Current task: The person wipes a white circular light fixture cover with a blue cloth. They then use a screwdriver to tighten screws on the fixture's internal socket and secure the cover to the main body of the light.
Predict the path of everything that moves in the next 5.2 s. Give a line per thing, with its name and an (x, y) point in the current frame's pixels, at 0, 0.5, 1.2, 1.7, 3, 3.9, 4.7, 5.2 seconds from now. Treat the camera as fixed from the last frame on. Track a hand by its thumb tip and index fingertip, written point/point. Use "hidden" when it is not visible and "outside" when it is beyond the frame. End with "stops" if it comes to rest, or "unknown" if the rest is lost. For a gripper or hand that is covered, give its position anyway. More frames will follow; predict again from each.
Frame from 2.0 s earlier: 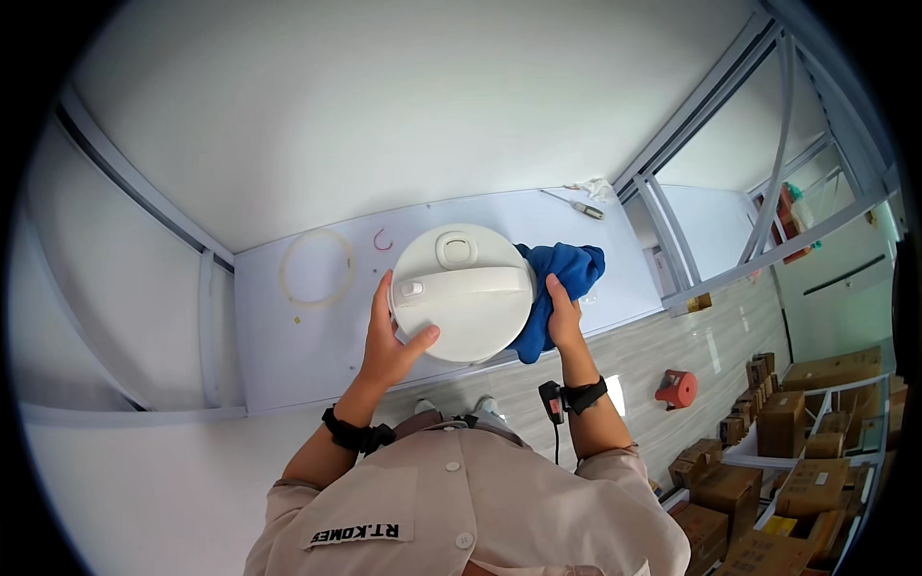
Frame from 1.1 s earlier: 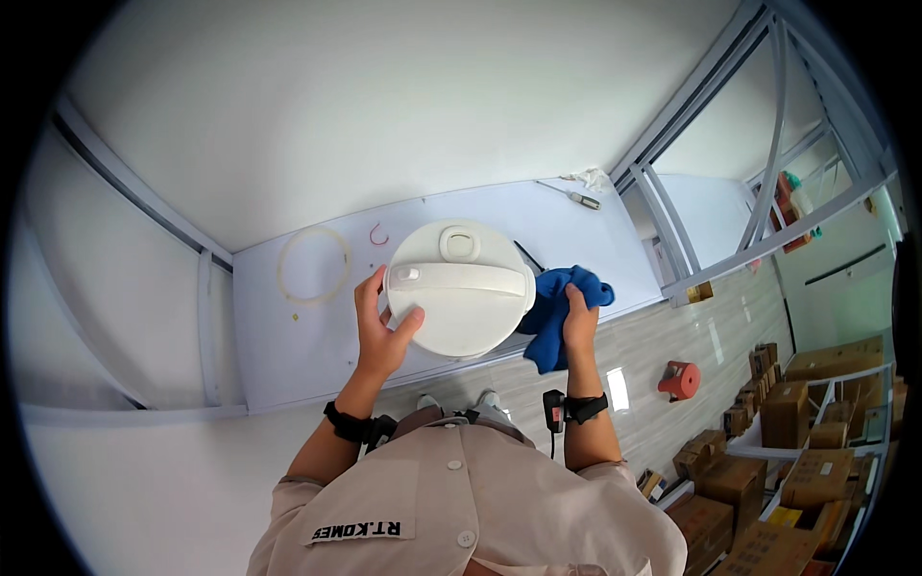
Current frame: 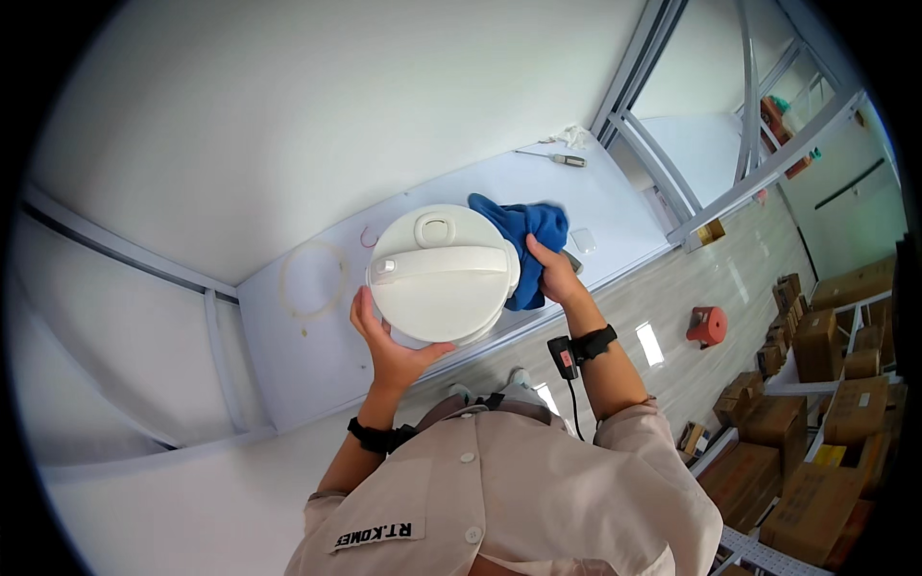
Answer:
blue cloth: (527, 240) (543, 280) (521, 264) (526, 243) (492, 247) (522, 270) (471, 225) (480, 215)
left hand: (454, 343)/(368, 286) (404, 336)/(363, 283) (416, 312)/(386, 273) (404, 311)/(390, 266) (406, 305)/(400, 265) (405, 296)/(375, 273) (416, 317)/(358, 284) (411, 311)/(369, 265)
right hand: (526, 236)/(509, 231) (529, 284)/(529, 271) (500, 269)/(496, 259) (501, 274)/(507, 263) (489, 300)/(471, 266) (506, 241)/(494, 242) (480, 299)/(472, 271) (479, 240)/(471, 224)

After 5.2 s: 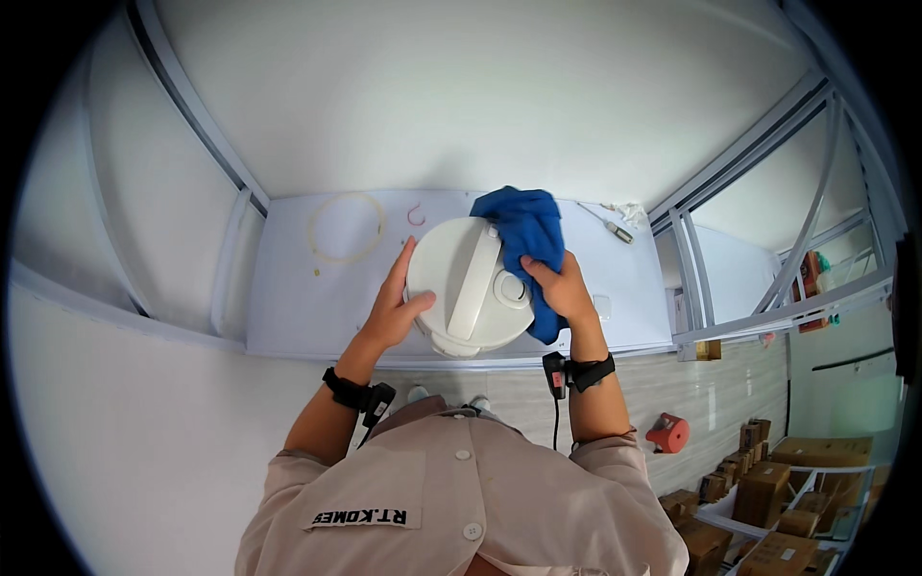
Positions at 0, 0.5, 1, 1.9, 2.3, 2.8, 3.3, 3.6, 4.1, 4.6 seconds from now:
blue cloth: (530, 242) (551, 279) (533, 322) (568, 256) (558, 286) (555, 291) (564, 225) (561, 231) (545, 299) (575, 317)
left hand: (430, 297)/(411, 238) (424, 282)/(415, 235) (413, 280)/(400, 259) (411, 293)/(403, 245) (407, 292)/(400, 245) (405, 292)/(398, 245) (405, 291)/(403, 240) stops
right hand: (520, 263)/(518, 246) (554, 257)/(533, 255) (533, 297)/(526, 289) (527, 271)/(526, 252) (544, 252)/(521, 250) (533, 268)/(514, 264) (521, 241)/(512, 224) (522, 245)/(509, 234) (519, 273)/(509, 270) (544, 300)/(539, 289)

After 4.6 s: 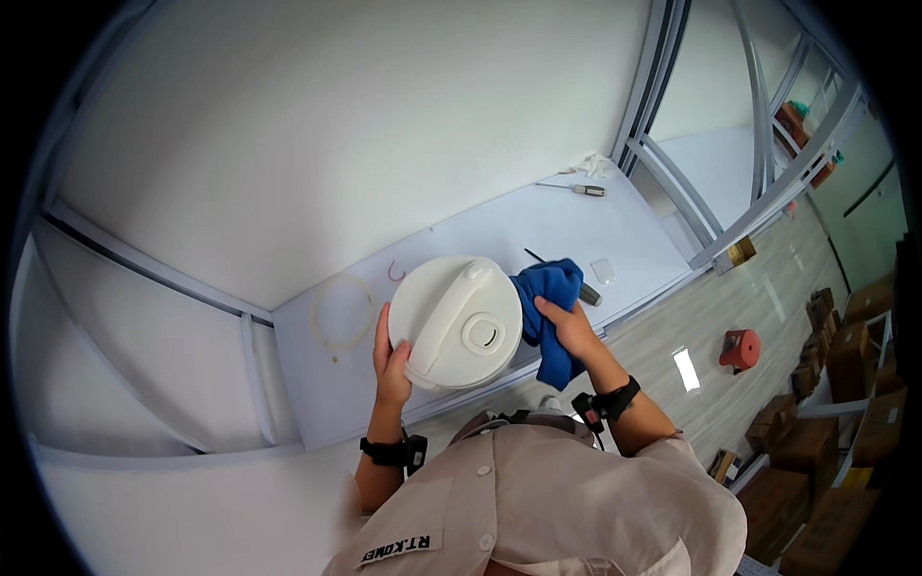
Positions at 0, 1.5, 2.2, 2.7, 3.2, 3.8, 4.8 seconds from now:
white round lid with handle: (455, 321) (437, 318) (435, 316) (434, 302) (543, 279) (647, 242) (630, 240)
blue cloth: (550, 310) (507, 260) (505, 270) stops
left hand: (405, 342)/(388, 302) (406, 360)/(371, 330) (396, 341)/(372, 311) (397, 333)/(360, 294) (497, 322)/(462, 268) (598, 287)/(585, 268) (599, 295)/(585, 271)
right hand: (537, 296)/(530, 286) (490, 274)/(505, 248) (474, 321)/(492, 266) (478, 309)/(503, 245) (587, 295)/(598, 246) (671, 279)/(670, 242) (649, 282)/(634, 267)

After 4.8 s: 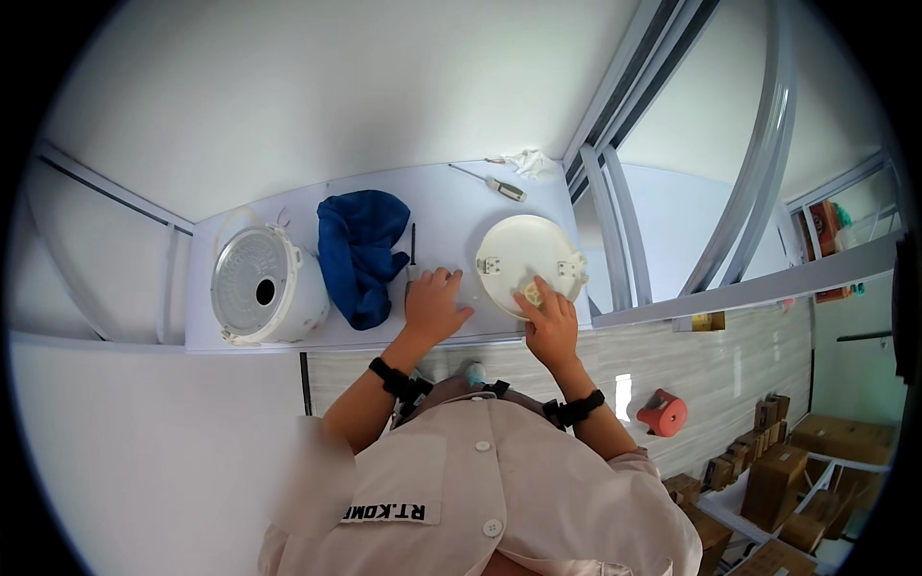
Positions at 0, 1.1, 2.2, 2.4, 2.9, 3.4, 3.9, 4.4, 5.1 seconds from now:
left hand: (466, 308)/(461, 277) (468, 288)/(458, 255) (477, 299)/(453, 251) (478, 299)/(453, 251) (483, 297)/(451, 252) (503, 296)/(502, 268) (515, 313)/(526, 285) (507, 307)/(510, 278) (448, 315)/(447, 284)
right hand: (533, 318)/(516, 295) (538, 323)/(521, 302) (513, 312)/(520, 287) (512, 309)/(524, 283) (526, 308)/(535, 286) (538, 306)/(550, 281) (542, 304)/(551, 283) (540, 302)/(551, 283) (507, 297)/(522, 275)

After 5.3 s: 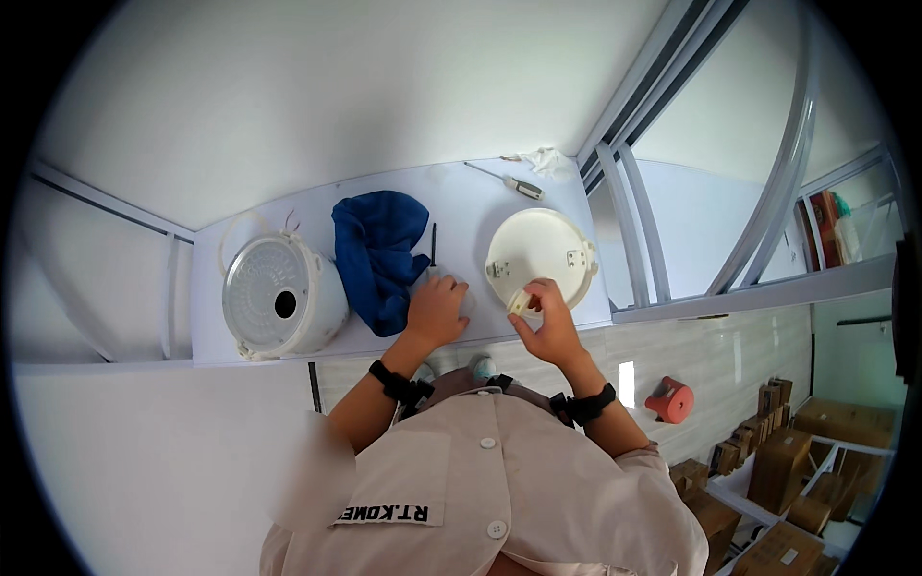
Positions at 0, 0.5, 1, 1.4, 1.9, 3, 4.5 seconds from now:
large grey-handled screwdriver with black shaft: (434, 268) (434, 268) (434, 268) (434, 268) (433, 268) (535, 293) (582, 309)
small cream round cap: (520, 302) (484, 323) (483, 309) (479, 306) (478, 305) hidden hidden
left hand: (464, 319)/(465, 288) (459, 319)/(460, 297) (454, 314)/(453, 291) (443, 307)/(427, 270) (440, 294)/(428, 259) (517, 328)/(519, 289) (524, 288)/(479, 233)
right hand: (513, 317)/(522, 293) (488, 335)/(488, 319) (481, 326)/(482, 311) (483, 324)/(485, 309) (524, 320)/(529, 306) (529, 320)/(525, 286) (561, 317)/(593, 295)

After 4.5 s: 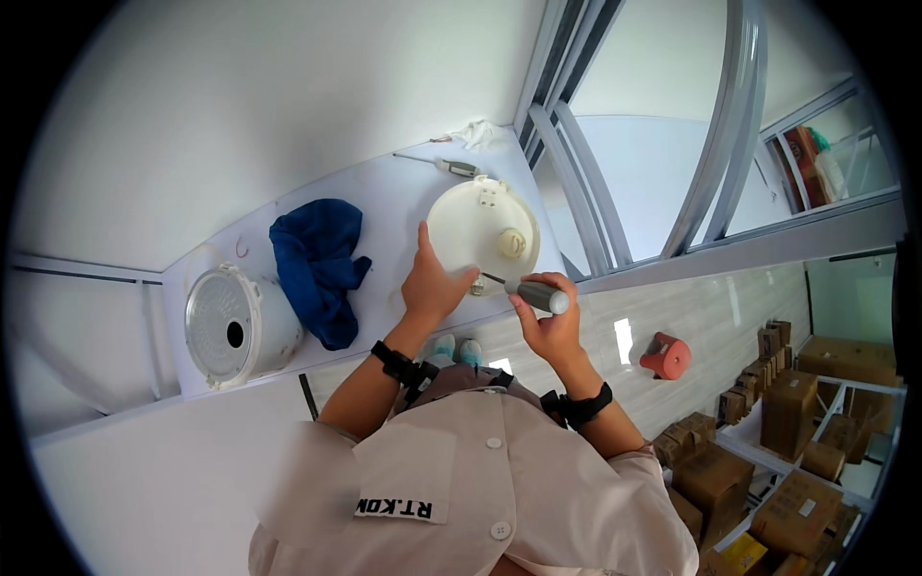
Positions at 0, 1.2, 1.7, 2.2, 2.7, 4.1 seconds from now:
large grey-handled screwdriver with black shaft: (526, 291) (518, 278) stops
right hand: (510, 300)/(539, 273) (498, 279)/(563, 243) (524, 279)/(540, 252) (531, 276)/(539, 244) (525, 281)/(528, 250) (527, 287)/(541, 264)

